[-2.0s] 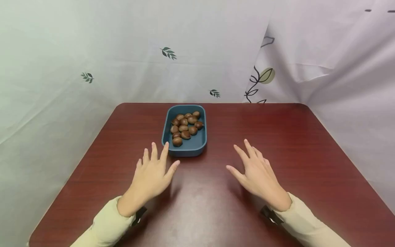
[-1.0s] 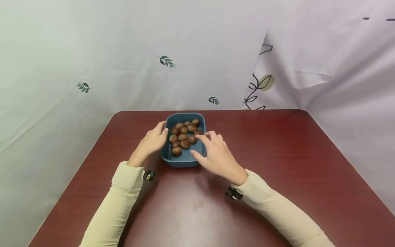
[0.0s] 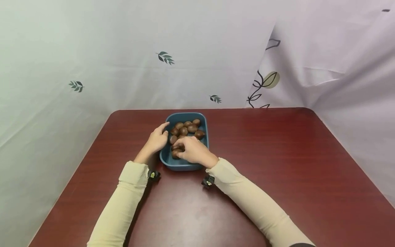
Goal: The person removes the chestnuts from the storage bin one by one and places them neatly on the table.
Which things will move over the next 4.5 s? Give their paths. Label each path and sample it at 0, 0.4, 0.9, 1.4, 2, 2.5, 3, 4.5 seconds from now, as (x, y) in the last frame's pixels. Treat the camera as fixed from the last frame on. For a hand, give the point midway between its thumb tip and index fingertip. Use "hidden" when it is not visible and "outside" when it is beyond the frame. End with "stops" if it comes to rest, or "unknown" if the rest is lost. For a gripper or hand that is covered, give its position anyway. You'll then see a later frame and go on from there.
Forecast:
brown chestnut: (177, 154) (175, 154) (175, 154) (187, 149) (218, 152) (222, 157) (222, 159) hidden
right hand: (170, 152) (169, 157) (169, 158) (182, 152) (213, 156) (218, 160) (218, 162) (188, 140)

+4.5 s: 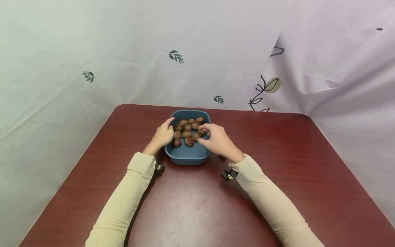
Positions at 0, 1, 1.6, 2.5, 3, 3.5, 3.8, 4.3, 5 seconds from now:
brown chestnut: (189, 141) (188, 141) (188, 142) (200, 140) (228, 143) (236, 149) (235, 151) stops
right hand: (195, 135) (180, 141) (181, 144) (194, 142) (223, 144) (232, 150) (231, 153) (231, 153) (210, 134)

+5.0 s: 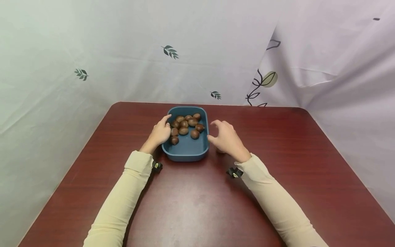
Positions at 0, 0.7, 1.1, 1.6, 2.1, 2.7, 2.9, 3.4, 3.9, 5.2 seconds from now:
brown chestnut: (195, 134) hidden hidden (188, 137) (185, 138) (196, 136) (211, 137) (241, 140) (243, 146) (243, 150)
right hand: (207, 131) (181, 131) (181, 132) (179, 139) (178, 140) (190, 137) (205, 136) (236, 140) (239, 147) (231, 138)

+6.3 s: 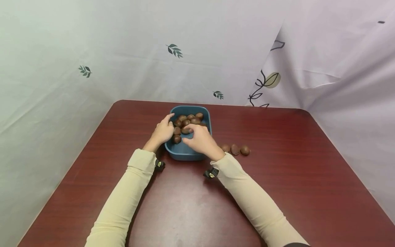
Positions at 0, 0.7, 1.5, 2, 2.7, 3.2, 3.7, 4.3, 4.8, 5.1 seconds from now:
brown chestnut: (177, 139) (177, 139) (176, 143) (178, 141) (206, 138) (235, 139) (251, 142) (257, 148) stops
right hand: (180, 134) (170, 139) (170, 146) (171, 142) (200, 139) (231, 140) (247, 143) (254, 149) (253, 152) (251, 144)

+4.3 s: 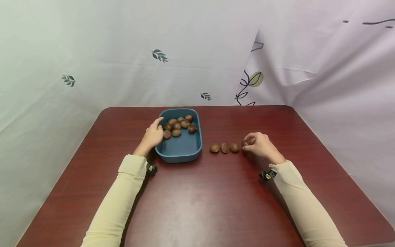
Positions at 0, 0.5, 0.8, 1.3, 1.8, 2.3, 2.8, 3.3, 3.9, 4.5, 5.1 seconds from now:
brown chestnut: (192, 129) (192, 129) (192, 129) (192, 129) hidden hidden hidden (183, 133) (187, 136) (215, 147) (217, 157)
right hand: (242, 146) (241, 149) (239, 141) (206, 123) (179, 126) (175, 129) (176, 138) (177, 140) (179, 139) (210, 150) (212, 160)

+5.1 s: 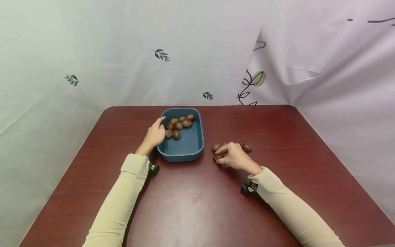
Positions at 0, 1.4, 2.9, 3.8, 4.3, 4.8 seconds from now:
brown chestnut: (177, 134) (177, 134) (175, 136) (176, 136) (188, 137) (214, 144)
right hand: (214, 160) (191, 138) (167, 137) (168, 139) (180, 138) (210, 145)

